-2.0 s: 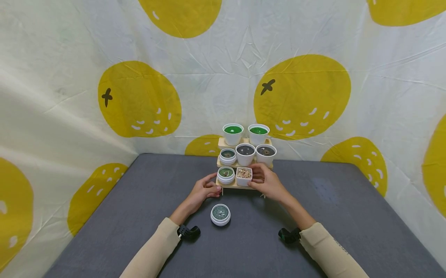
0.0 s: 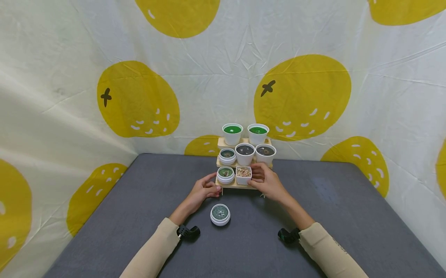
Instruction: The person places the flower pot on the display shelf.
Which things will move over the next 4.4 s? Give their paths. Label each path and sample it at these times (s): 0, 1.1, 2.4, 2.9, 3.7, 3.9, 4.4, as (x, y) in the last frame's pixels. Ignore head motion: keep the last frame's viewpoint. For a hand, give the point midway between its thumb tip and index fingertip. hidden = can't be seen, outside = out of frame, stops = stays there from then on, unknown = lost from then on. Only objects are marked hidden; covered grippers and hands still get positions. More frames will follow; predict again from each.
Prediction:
right hand: (253, 175) (259, 175) (249, 182) (242, 187) (230, 200) (228, 202) (226, 204)

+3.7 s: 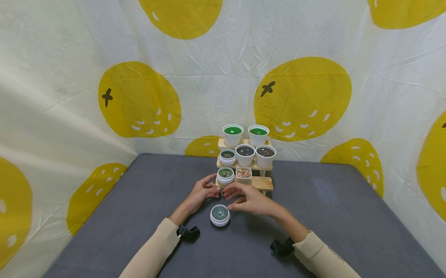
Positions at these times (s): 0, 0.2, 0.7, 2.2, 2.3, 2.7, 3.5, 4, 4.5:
right hand: (230, 200) (228, 202) (226, 204) (222, 212) (222, 213) (221, 215) (222, 214) (223, 212) (225, 209)

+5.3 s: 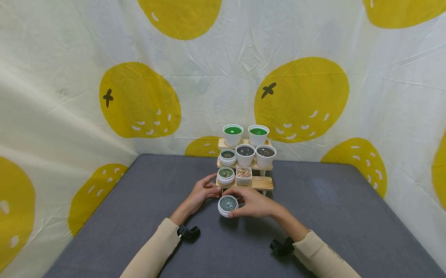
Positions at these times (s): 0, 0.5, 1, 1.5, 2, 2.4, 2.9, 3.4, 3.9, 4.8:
round white pot with blue-gray filling: (228, 206) (233, 205) (238, 201) (243, 199) (248, 196) (251, 195) (257, 192) (263, 187) (265, 183) (265, 179)
right hand: (228, 207) (234, 206) (240, 201) (244, 199) (248, 197) (252, 195) (258, 191) (264, 187) (267, 184) (269, 179)

